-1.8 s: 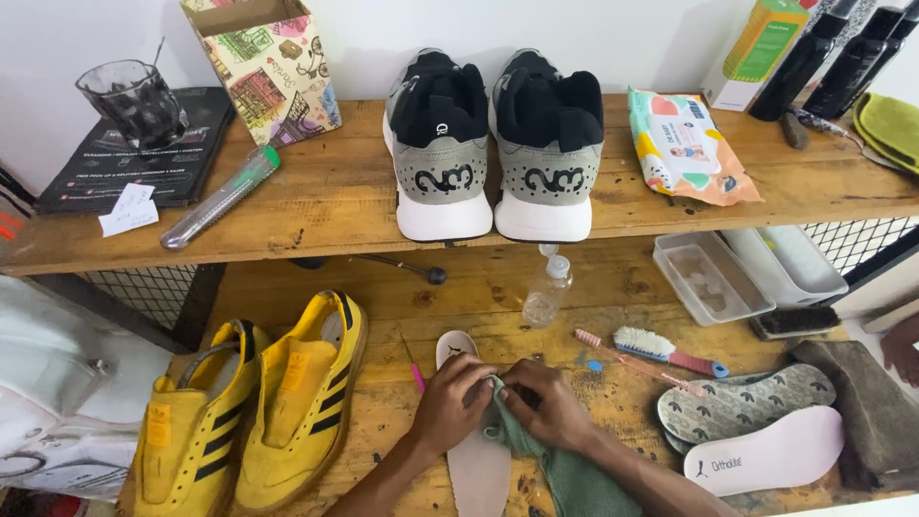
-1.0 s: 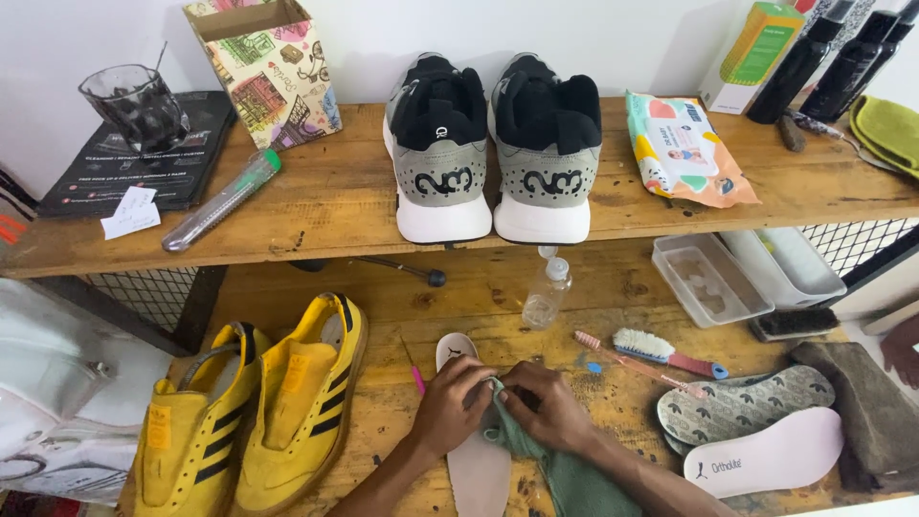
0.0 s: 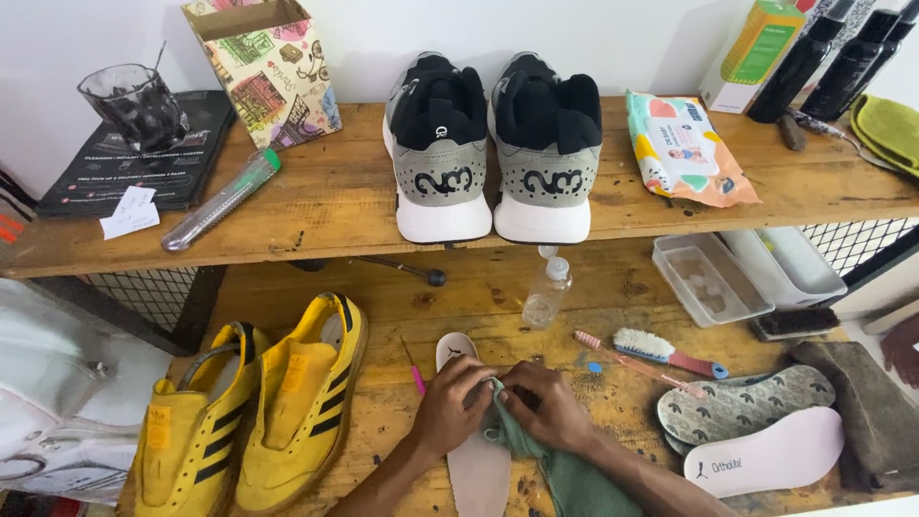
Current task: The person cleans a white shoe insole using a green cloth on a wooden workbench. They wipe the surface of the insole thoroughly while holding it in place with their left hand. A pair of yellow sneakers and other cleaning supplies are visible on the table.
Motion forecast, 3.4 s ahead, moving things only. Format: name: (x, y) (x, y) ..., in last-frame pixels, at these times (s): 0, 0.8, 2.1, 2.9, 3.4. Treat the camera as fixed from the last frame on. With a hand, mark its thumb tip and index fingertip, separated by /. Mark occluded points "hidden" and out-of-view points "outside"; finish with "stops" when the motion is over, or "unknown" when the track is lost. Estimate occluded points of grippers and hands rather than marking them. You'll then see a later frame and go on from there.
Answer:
green cloth: (560, 464) (563, 464) (570, 464) (572, 470) (576, 475)
left hand: (492, 381)/(500, 368) (488, 380)/(497, 368) (492, 378)/(495, 370) (469, 363)/(474, 358) (481, 364)/(483, 361)
right hand: (499, 391)/(495, 390) (488, 410)/(491, 390) (505, 403)/(507, 390) (502, 402)/(493, 383) (495, 409)/(487, 389)

